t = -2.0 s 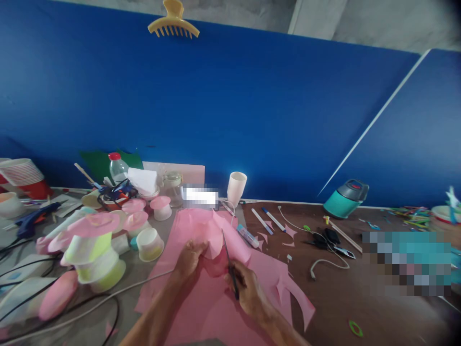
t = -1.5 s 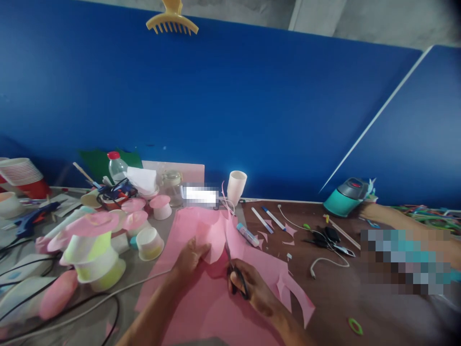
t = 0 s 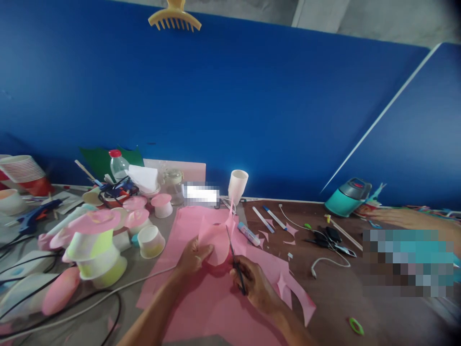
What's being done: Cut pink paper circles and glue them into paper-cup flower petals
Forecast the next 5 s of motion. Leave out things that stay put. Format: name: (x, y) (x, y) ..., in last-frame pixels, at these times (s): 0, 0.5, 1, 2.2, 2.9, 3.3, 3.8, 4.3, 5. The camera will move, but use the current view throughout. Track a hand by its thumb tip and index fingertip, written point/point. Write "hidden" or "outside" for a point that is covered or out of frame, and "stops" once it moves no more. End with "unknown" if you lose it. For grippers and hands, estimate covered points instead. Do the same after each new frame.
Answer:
black-handled scissors: (236, 265) (236, 264) (236, 265) (239, 264) (240, 263) (239, 263) (254, 248) (252, 247) (250, 251)
pink paper circle: (215, 244) (213, 244) hidden hidden (215, 247) (213, 248) (215, 249) (220, 252) (229, 257)
pink paper sheet with cutouts: (230, 252) (223, 263) hidden hidden (220, 284) (218, 285) (223, 289) stops
right hand: (228, 269)/(233, 276) (229, 270)/(233, 276) (230, 270)/(230, 273) (233, 271)/(232, 271) (233, 269)/(235, 270) (232, 270)/(235, 272) (248, 253)/(244, 242) (240, 252)/(244, 239) (236, 255)/(245, 243)

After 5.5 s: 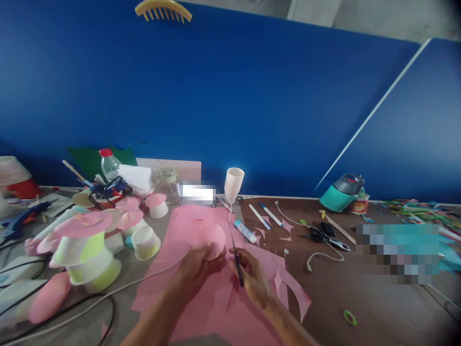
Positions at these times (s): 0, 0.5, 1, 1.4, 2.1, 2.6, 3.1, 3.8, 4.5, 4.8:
black-handled scissors: (237, 259) (232, 262) (233, 261) (236, 257) (247, 250) (257, 247) (247, 254) (235, 263) stops
pink paper circle: (210, 241) (211, 241) (211, 241) (211, 241) (226, 260) (233, 245) (219, 240) (213, 239) stops
left hand: (216, 243)/(216, 244) (218, 243)/(219, 245) (217, 243)/(218, 245) (217, 243)/(219, 246) (231, 267)/(235, 261) (230, 255)/(234, 241) (224, 247)/(222, 255) (220, 244)/(219, 250) (222, 245)/(222, 255) (221, 245)/(222, 256)
right hand: (229, 260)/(227, 254) (226, 264)/(225, 267) (227, 263)/(226, 267) (230, 258)/(227, 255) (235, 254)/(240, 242) (246, 246)/(251, 241) unknown

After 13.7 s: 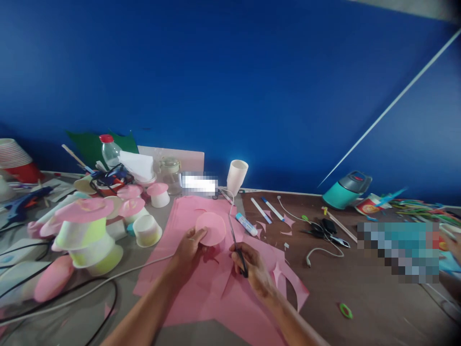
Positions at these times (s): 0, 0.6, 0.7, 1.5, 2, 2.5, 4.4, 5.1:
black-handled scissors: (238, 252) (238, 252) (236, 253) (235, 252) (235, 252) (244, 243) (230, 247) (249, 241)
pink paper circle: (210, 230) (213, 230) (213, 229) (214, 230) (213, 230) (216, 229) (194, 220) (190, 216)
pink paper sheet with cutouts: (219, 276) (219, 276) (219, 276) (219, 276) (219, 276) (219, 276) (219, 276) (232, 229)
left hand: (212, 226)/(207, 235) (215, 229)/(215, 231) (214, 228)/(214, 230) (216, 229)/(216, 234) (215, 229)/(216, 232) (213, 225)/(219, 229) (194, 223)/(190, 223) (192, 219)/(186, 220)
right hand: (229, 251)/(231, 253) (230, 249)/(230, 250) (227, 252)/(229, 252) (226, 253)/(229, 255) (225, 254)/(228, 255) (236, 243)/(237, 237) (234, 256)/(230, 237) (250, 243)/(244, 237)

